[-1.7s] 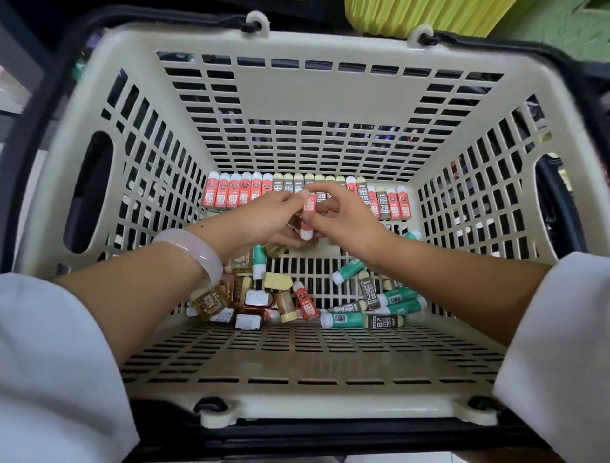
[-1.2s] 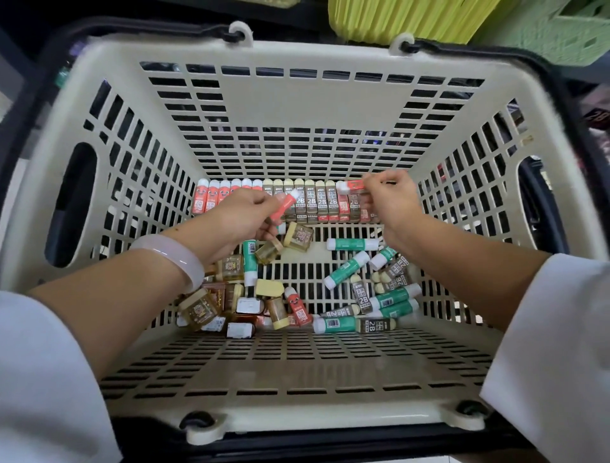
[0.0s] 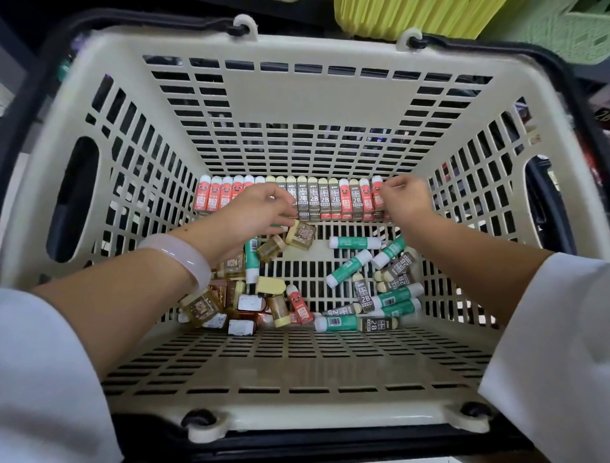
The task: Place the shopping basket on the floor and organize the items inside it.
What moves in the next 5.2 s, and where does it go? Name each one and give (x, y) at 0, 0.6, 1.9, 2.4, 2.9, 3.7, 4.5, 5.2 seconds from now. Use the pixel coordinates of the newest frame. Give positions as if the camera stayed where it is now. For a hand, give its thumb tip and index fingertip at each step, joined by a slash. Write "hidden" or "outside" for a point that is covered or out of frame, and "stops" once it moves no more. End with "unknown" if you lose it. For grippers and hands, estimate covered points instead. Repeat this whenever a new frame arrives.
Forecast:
gray 2B lead case: hidden (399, 267) hidden (340, 209) (332, 208) (386, 198) stops
gray 2B lead case: hidden hidden hidden hidden (311, 216) (301, 207) (399, 193) (398, 198)
gray 2B lead case: hidden hidden hidden (316, 207) (298, 207) (288, 197) (303, 204) (304, 209)
left hand: (292, 202)/(297, 202) (292, 203)/(303, 209) (296, 206)/(308, 213) (334, 229)/(333, 214) (317, 217)/(319, 222) (303, 205)/(304, 208) (304, 213)/(304, 207) (299, 214)/(299, 210)
right hand: (382, 185)/(380, 186) (371, 216)/(368, 219) (388, 297)/(369, 276) (311, 212)/(313, 213) (325, 211)/(332, 194) (390, 200)/(388, 189) (405, 197)/(407, 196) (403, 219)/(398, 207)

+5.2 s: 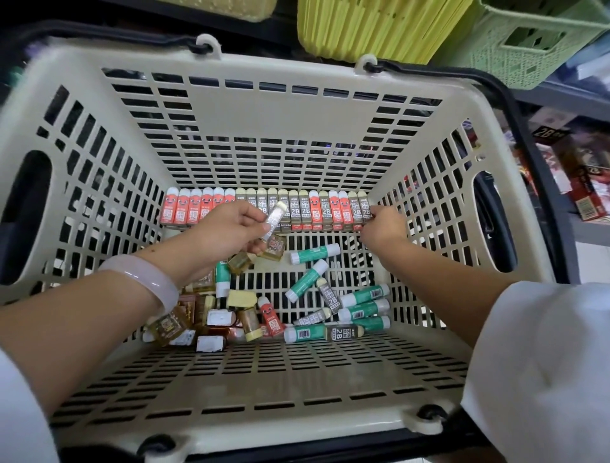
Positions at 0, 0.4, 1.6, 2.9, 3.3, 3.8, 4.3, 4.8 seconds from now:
gray 2B lead case: (274, 221) (265, 201) (166, 199) stops
red pencil lead case: hidden hidden hidden (240, 322) (240, 322) (240, 322) (256, 270) (273, 212)
red pencil lead case: hidden hidden hidden (236, 333) (236, 333) (236, 333) (239, 326) (251, 225)
red pencil lead case: (271, 316) (271, 316) (271, 316) (273, 307) (249, 234) (226, 213) (236, 219) (235, 239)
left hand: (268, 225)/(269, 221) (264, 220)/(256, 208) (247, 238)/(248, 237) (258, 262)/(252, 249) (250, 195)/(259, 222) (216, 188)/(217, 196) (224, 192)/(225, 199) (233, 210)/(241, 228)
right hand: (371, 228)/(366, 217) (263, 210)/(266, 200) (274, 278)/(264, 278) (262, 321)/(262, 311) (233, 241)/(224, 220) (253, 316)/(259, 315) (236, 328)/(226, 295) (265, 221)/(279, 211)

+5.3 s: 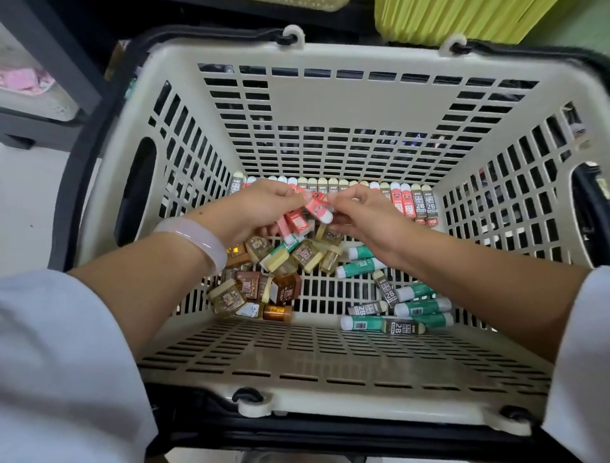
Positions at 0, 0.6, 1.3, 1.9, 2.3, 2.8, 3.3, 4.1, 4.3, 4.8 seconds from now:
red pencil lead case: (318, 209) (249, 186) stops
red pencil lead case: (292, 213) (262, 212) (265, 213) (259, 191) (259, 184) stops
red pencil lead case: (296, 221) (248, 234) (253, 226) (250, 216) (254, 216) (265, 197) (268, 188) stops
red pencil lead case: (284, 229) hidden hidden hidden hidden hidden hidden (280, 186) stops
left hand: (312, 196)/(304, 216) (254, 202)/(246, 221) (248, 197)/(252, 204) (233, 202)/(238, 186) (248, 191)/(245, 188) (237, 182)/(241, 174) (243, 178)/(238, 174) (282, 215)/(283, 207) (286, 215)/(288, 208) (343, 257)/(344, 259)
right hand: (325, 200)/(331, 201) (253, 192)/(254, 190) (270, 218)/(249, 182) (274, 181)/(284, 187) (267, 190)/(260, 189) (266, 189)/(266, 185) (277, 177)/(266, 185) (289, 185)/(283, 175) (338, 175)/(324, 171) (376, 305)/(349, 272)

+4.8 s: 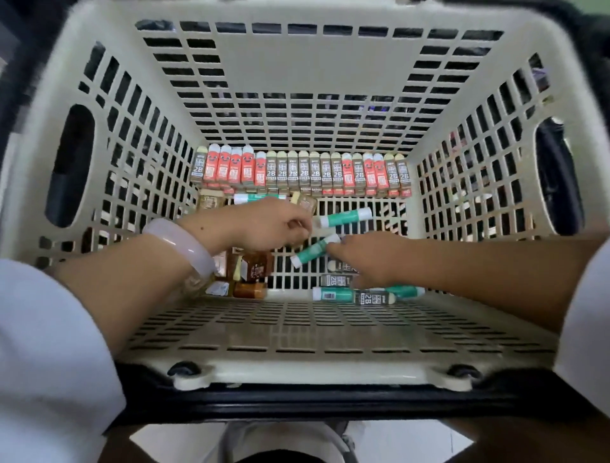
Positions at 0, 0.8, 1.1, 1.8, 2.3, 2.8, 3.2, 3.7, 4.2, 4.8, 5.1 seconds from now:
gray 2B lead case: (375, 299) (375, 299) (375, 299) (376, 300) (293, 184) (270, 161) (265, 163) (259, 165) stops
gray 2B lead case: hidden hidden (296, 192) (272, 178) (251, 187) (248, 178) (249, 167) (269, 162) stops
gray 2B lead case: (335, 281) (342, 281) (305, 213) (286, 187) (262, 178) (238, 169) (235, 162) (238, 164) (249, 150) (279, 162) (282, 164)
left hand: (310, 232)/(314, 235) (302, 202)/(308, 203) (322, 206)/(322, 195) (291, 198)/(279, 173) (259, 201)/(245, 195) (254, 187)/(246, 182) (253, 172)/(250, 167) (242, 153)/(238, 159) (245, 147)/(241, 147) (242, 152)/(251, 159) (257, 160)/(268, 173)
right hand: (348, 279)/(322, 248) (341, 285)/(329, 277) (300, 196)/(305, 185) (356, 297)/(351, 291) (292, 177)/(295, 182) (261, 165)/(263, 161) (263, 141)/(259, 143) (271, 152)/(273, 152) (258, 142)/(261, 146) (285, 155)/(282, 161) (299, 167)/(289, 166)

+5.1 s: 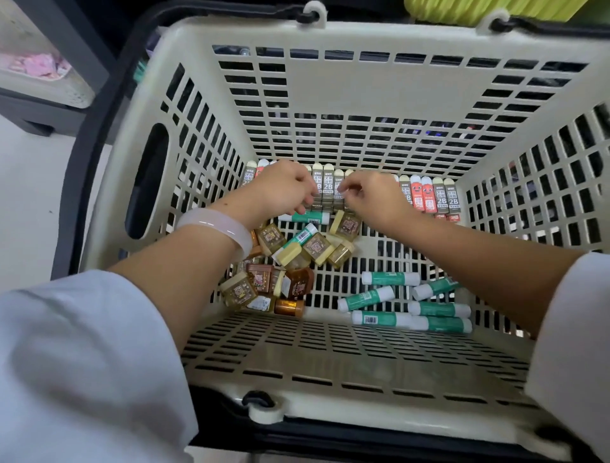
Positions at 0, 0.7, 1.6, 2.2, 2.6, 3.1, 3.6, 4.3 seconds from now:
green glue stick: (390, 279) hidden (368, 224) (387, 260) stops
green glue stick: (366, 299) (353, 308) (353, 281) (353, 258) stops
green glue stick: (436, 288) (449, 287) (374, 247) (389, 267) stops
wide yellow-capped lead case: (346, 225) (453, 221) (448, 272) (464, 314) (474, 333) stops
wide yellow-capped lead case: hidden hidden hidden hidden (355, 245) (424, 266) (467, 313) (467, 313)
wide tan-capped lead case: hidden hidden hidden (326, 280) (326, 280) (328, 282) (347, 269) (377, 249)
left hand: (308, 179)/(318, 192) (410, 298)/(432, 292) (343, 271)/(372, 260) (318, 271)/(326, 249) (359, 250)/(365, 212) (337, 286)/(337, 272) (330, 284)/(335, 272) (381, 263)/(374, 218)
right hand: (347, 186)/(336, 185) (442, 236)/(433, 206) (432, 281)/(433, 260) (464, 313)/(437, 291) (421, 280)/(403, 269) (415, 273)/(416, 260) (466, 300)/(439, 293) (378, 251)/(364, 216)

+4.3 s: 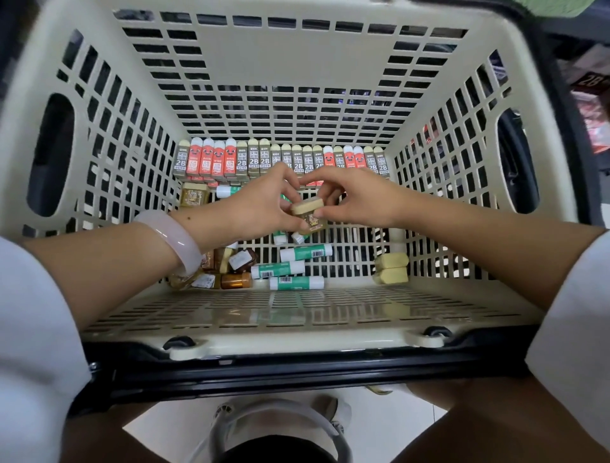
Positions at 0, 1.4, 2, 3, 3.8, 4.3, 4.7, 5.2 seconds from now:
wide tan-capped lead case: (308, 212) (391, 249) stops
wide brown lead case: (241, 260) (365, 215) (386, 236) (386, 236) hidden hidden hidden hidden
wide yellow-capped lead case: hidden (227, 259) (264, 250) hidden hidden (383, 217) hidden hidden
wide amber lead case: (236, 281) (236, 281) (236, 281) (243, 281) (325, 225) (367, 273) stops
wide brown lead case: hidden (207, 257) (207, 257) (207, 257) (207, 257) (213, 259) (249, 226) (318, 226)
left hand: (314, 225)/(304, 184) (251, 213)/(254, 205) (260, 255)/(256, 243) (241, 288)/(241, 272) (272, 231)/(269, 214) (207, 269)/(221, 247) (255, 243)/(253, 224) (281, 231)/(281, 215)
right hand: (311, 215)/(296, 183) (363, 218)/(360, 209) (336, 210)/(329, 206) (343, 207)/(335, 201) (324, 237)/(306, 216) (368, 277)/(353, 268) (343, 262)/(332, 252) (317, 234)/(307, 217)

